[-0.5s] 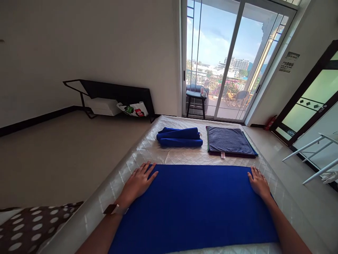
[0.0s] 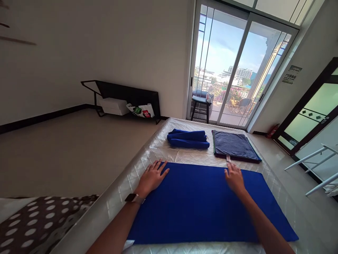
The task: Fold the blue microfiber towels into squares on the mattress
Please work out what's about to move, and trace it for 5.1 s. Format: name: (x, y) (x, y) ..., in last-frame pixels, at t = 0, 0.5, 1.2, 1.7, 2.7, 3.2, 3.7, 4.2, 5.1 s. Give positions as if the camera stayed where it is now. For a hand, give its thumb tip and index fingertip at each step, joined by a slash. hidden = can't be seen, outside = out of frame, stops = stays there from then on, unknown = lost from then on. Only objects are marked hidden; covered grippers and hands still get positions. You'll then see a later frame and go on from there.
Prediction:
right hand: (226, 170)/(227, 163) (211, 177)/(212, 168) (255, 178)/(256, 171) (208, 174)/(208, 165) (254, 176)/(256, 170) (204, 176)/(205, 167) (245, 178)/(247, 173) (233, 177)/(236, 170) (256, 192)/(259, 187)

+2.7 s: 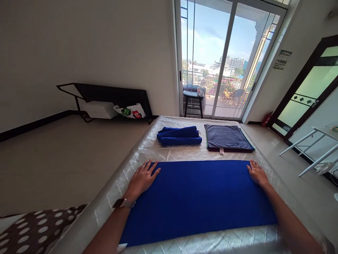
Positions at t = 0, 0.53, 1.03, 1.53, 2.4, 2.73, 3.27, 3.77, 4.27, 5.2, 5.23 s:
right hand: (248, 165)/(250, 159) (197, 171)/(198, 162) (239, 168)/(241, 163) (227, 168)/(229, 161) (250, 180)/(253, 175) (222, 181)/(226, 169) (215, 193)/(219, 178) (254, 181)/(259, 173) (196, 175)/(199, 163) (246, 168)/(247, 162) (244, 168)/(246, 162)

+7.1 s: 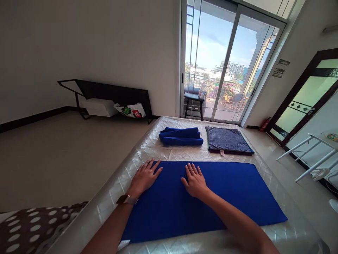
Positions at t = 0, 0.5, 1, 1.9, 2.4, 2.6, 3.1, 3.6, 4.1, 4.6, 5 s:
blue microfiber towel: (204, 196) (204, 196) (204, 196) (204, 196) (204, 196) (204, 196) (204, 196) (204, 196) (204, 196) (211, 197) (206, 195)
right hand: (183, 176)/(186, 165) (226, 172)/(227, 165) unknown

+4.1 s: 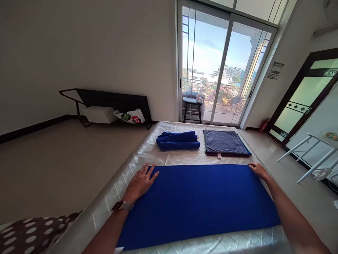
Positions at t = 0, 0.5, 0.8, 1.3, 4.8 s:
blue microfiber towel: (202, 200) (206, 201) (200, 199) (201, 200) (168, 202)
left hand: (156, 173)/(153, 164) (168, 169)/(164, 162) (259, 214)/(254, 204) (276, 221)/(271, 220) unknown
right hand: (248, 165)/(245, 164) (245, 164)/(247, 166) (245, 164)/(247, 166) (244, 164)/(248, 166) outside

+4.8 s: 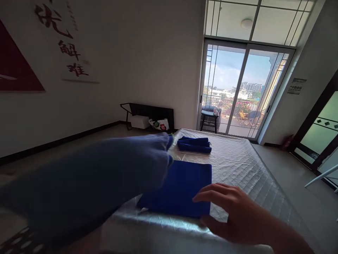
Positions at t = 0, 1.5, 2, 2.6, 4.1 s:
right hand: (201, 221)/(189, 203) (204, 180)/(202, 174) (204, 172)/(208, 165) (214, 167)/(214, 166) (200, 172)/(193, 170)

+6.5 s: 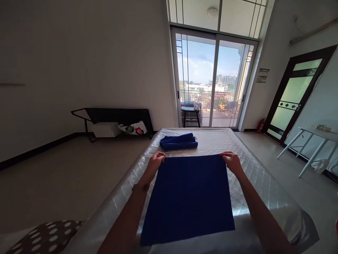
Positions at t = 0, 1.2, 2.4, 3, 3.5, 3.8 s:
blue microfiber towel: (190, 196) (194, 179) stops
left hand: (163, 159)/(164, 156) (180, 164)/(180, 159) (180, 163)/(175, 158) stops
right hand: (223, 155)/(218, 154) (209, 159)/(211, 155) (210, 159)/(211, 154) (209, 163)/(212, 157) stops

